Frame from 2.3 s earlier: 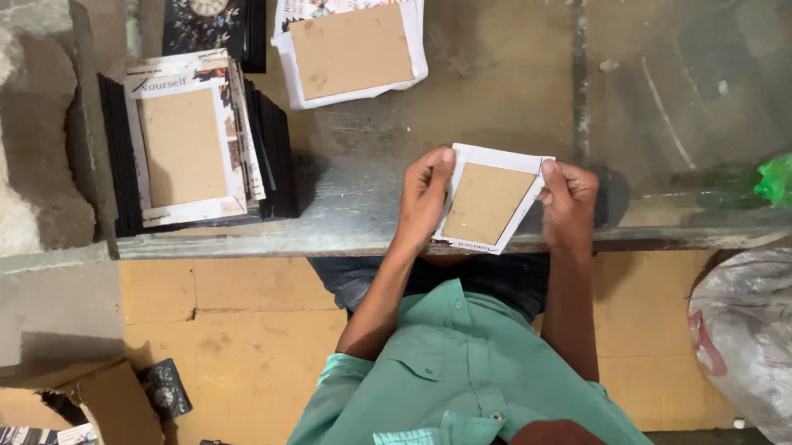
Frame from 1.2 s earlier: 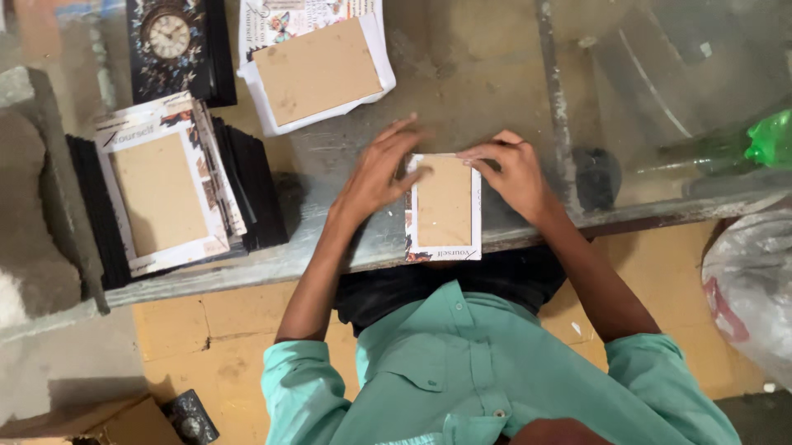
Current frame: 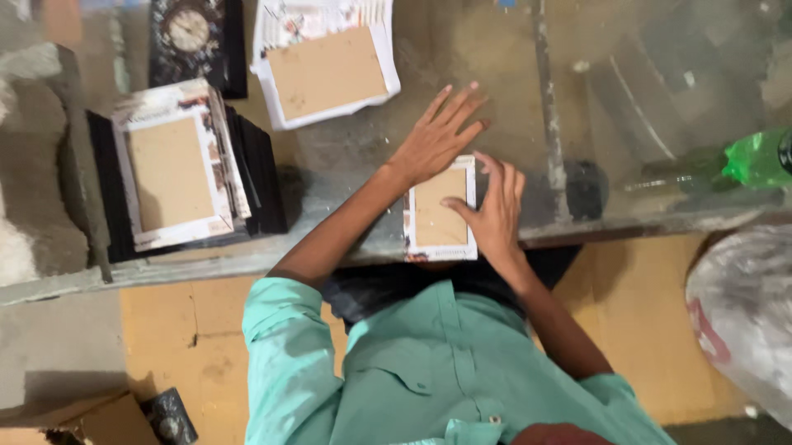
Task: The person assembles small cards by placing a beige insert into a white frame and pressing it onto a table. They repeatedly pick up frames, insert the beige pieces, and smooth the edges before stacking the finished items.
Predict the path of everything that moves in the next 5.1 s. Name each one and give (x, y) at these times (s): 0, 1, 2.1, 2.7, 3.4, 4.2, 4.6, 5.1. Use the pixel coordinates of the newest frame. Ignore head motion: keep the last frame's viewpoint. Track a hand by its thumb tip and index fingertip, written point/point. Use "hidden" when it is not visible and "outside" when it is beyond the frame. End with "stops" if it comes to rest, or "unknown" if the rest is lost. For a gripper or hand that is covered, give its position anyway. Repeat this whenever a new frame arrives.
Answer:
beige card with printed white paper border: (442, 210) (447, 207) (439, 210) (416, 194) (458, 212) (466, 194) (440, 217) (437, 222)
left hand: (463, 138)/(479, 121) (410, 203)/(413, 190) (419, 265)/(433, 241) (378, 231)/(388, 211) (424, 216)/(429, 193) (433, 154)/(439, 143) (415, 169)/(425, 157) (431, 200)/(440, 175)
right hand: (441, 201)/(482, 155) (470, 153)/(471, 141) (476, 143)/(477, 133) (499, 168)/(494, 152) (520, 157)/(508, 160) (504, 143)/(498, 136) (472, 175)/(467, 164) (442, 220)/(441, 159)

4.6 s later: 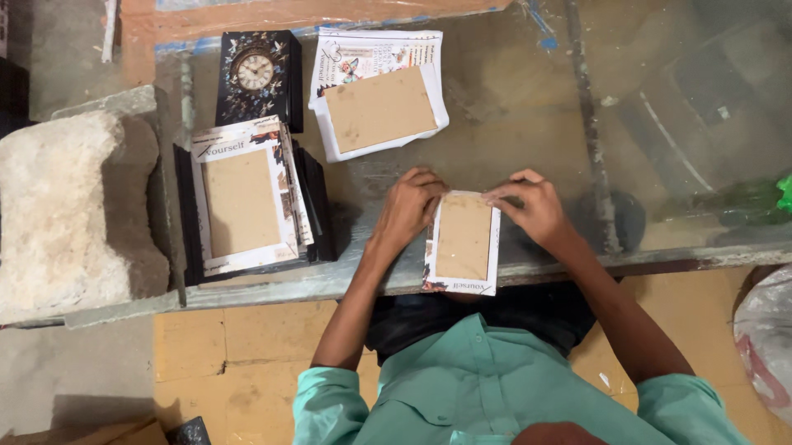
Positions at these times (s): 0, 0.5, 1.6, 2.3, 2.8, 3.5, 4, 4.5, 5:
beige card with printed white paper border: (463, 241) (460, 247) (453, 236) (447, 244) (451, 237) (451, 228) (230, 215) stops
beige card with printed white paper border: (380, 110) (380, 110) (380, 110) (380, 110) (380, 110) (380, 110) (380, 110) (375, 124) (472, 197)
left hand: (440, 196)/(450, 185) (454, 225)/(463, 202) (483, 169)/(497, 136) (507, 179)/(523, 147) (473, 176)/(463, 171) (442, 204)/(432, 205) (312, 244)/(276, 212) (339, 127)/(329, 118) (430, 221)/(451, 195)
right hand: (493, 203)/(488, 192) (465, 244)/(466, 187) (456, 232)/(513, 174) (452, 230)/(520, 178) (453, 232)/(522, 185) (459, 258)/(535, 209) (507, 231)/(566, 203) (456, 249)/(483, 218) (488, 227)/(514, 164)

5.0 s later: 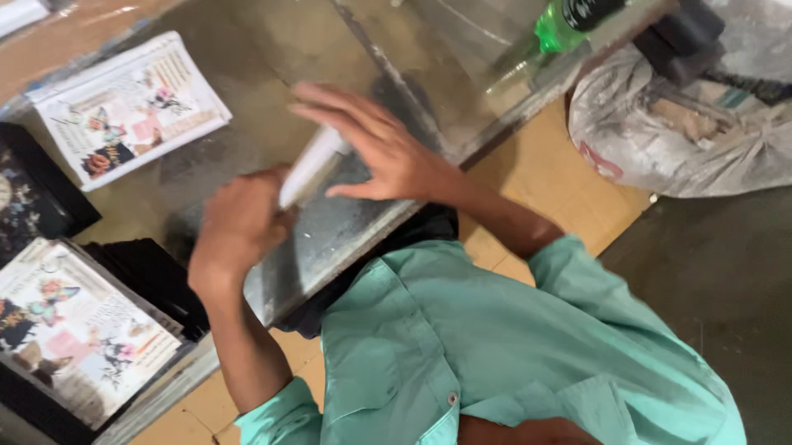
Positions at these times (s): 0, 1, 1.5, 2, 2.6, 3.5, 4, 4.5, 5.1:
beige card with printed white paper border: (312, 167) (363, 174) (336, 173) (331, 146) (357, 177) (345, 159) (335, 161) (342, 161) (340, 156)
left hand: (287, 215)/(292, 177) (300, 178)/(299, 170) (258, 204)/(263, 187) (287, 150)/(285, 148) (318, 196)/(323, 145) (255, 206)/(253, 187) (253, 178)/(246, 167) (295, 165)/(287, 147) (302, 154)/(277, 145)

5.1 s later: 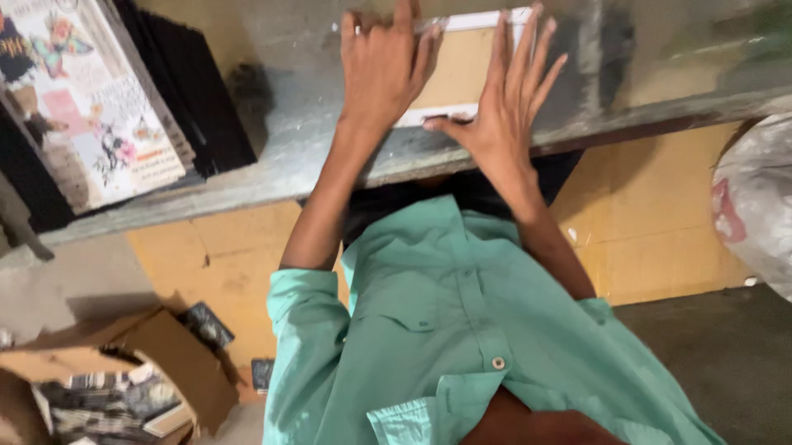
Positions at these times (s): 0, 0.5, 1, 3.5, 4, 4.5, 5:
beige card with printed white paper border: (453, 69) (442, 75) (470, 77) (434, 110) (428, 87) (445, 107) (426, 107)
left hand: (425, 45)/(402, 21) (423, 44)/(412, 59) (425, 17)/(448, 10) outside outside (397, 75)/(408, 50) (370, 40)/(393, 44)
right hand: (418, 127)/(509, 24) (457, 98)/(591, 33) outside/(512, 14) (440, 90)/outside (433, 134)/(540, 51) (487, 65)/(473, 55) (480, 36)/(459, 47)

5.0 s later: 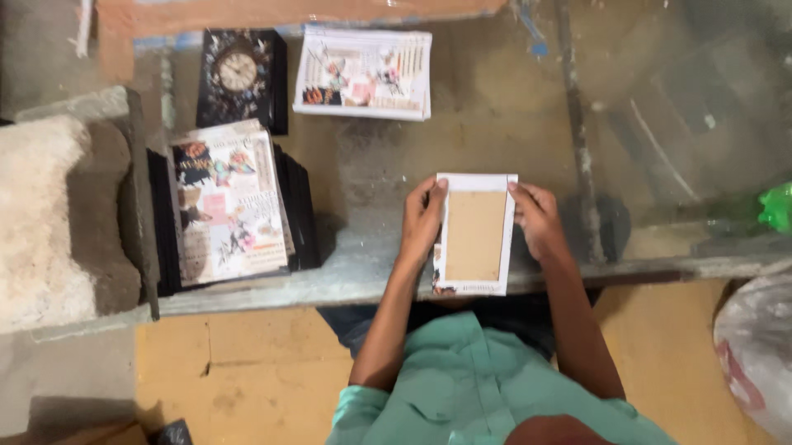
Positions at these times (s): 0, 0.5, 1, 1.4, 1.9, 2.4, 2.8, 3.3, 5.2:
left hand: (443, 187)/(456, 191) (439, 181)/(455, 197) (444, 182)/(455, 192) (454, 190)/(457, 188) (458, 189)/(460, 186) (449, 193)/(451, 189) (444, 196)/(444, 192) (472, 226)/(477, 195) (516, 164)/(526, 137)
right hand: (516, 192)/(497, 196) (511, 190)/(499, 194) (506, 194)/(497, 194) (500, 198)/(497, 196) (506, 192)/(500, 190) (506, 211)/(495, 192) (501, 199)/(499, 189) (497, 210)/(502, 200) (470, 226)/(537, 170)

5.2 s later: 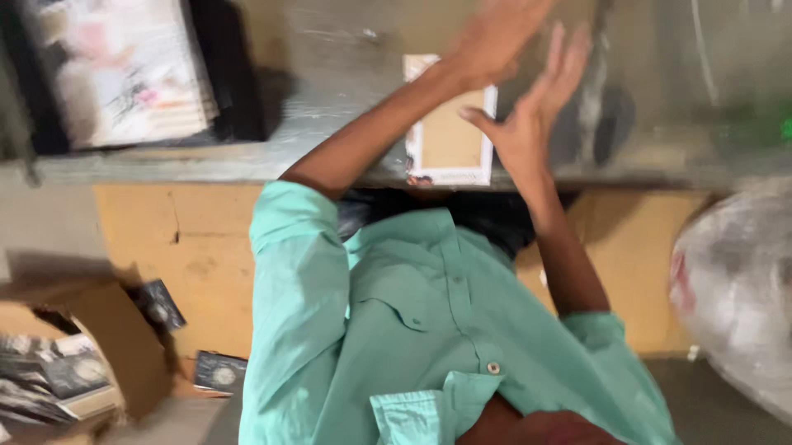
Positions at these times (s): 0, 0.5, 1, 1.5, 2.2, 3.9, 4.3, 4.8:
beige card with printed white paper border: (450, 124) (451, 127) (460, 86) (373, 62) (184, 12) outside stops
left hand: (530, 40)/outside outside (463, 19)/(442, 19) (36, 349)/outside (116, 44)/(88, 43) unknown
right hand: (458, 117)/(558, 47) (457, 111)/(536, 29) (462, 135)/(534, 45) (556, 80)/(569, 64) (467, 157)/(482, 129) (510, 107)/(538, 81) (509, 103)/(550, 65) (528, 106)/(529, 55)

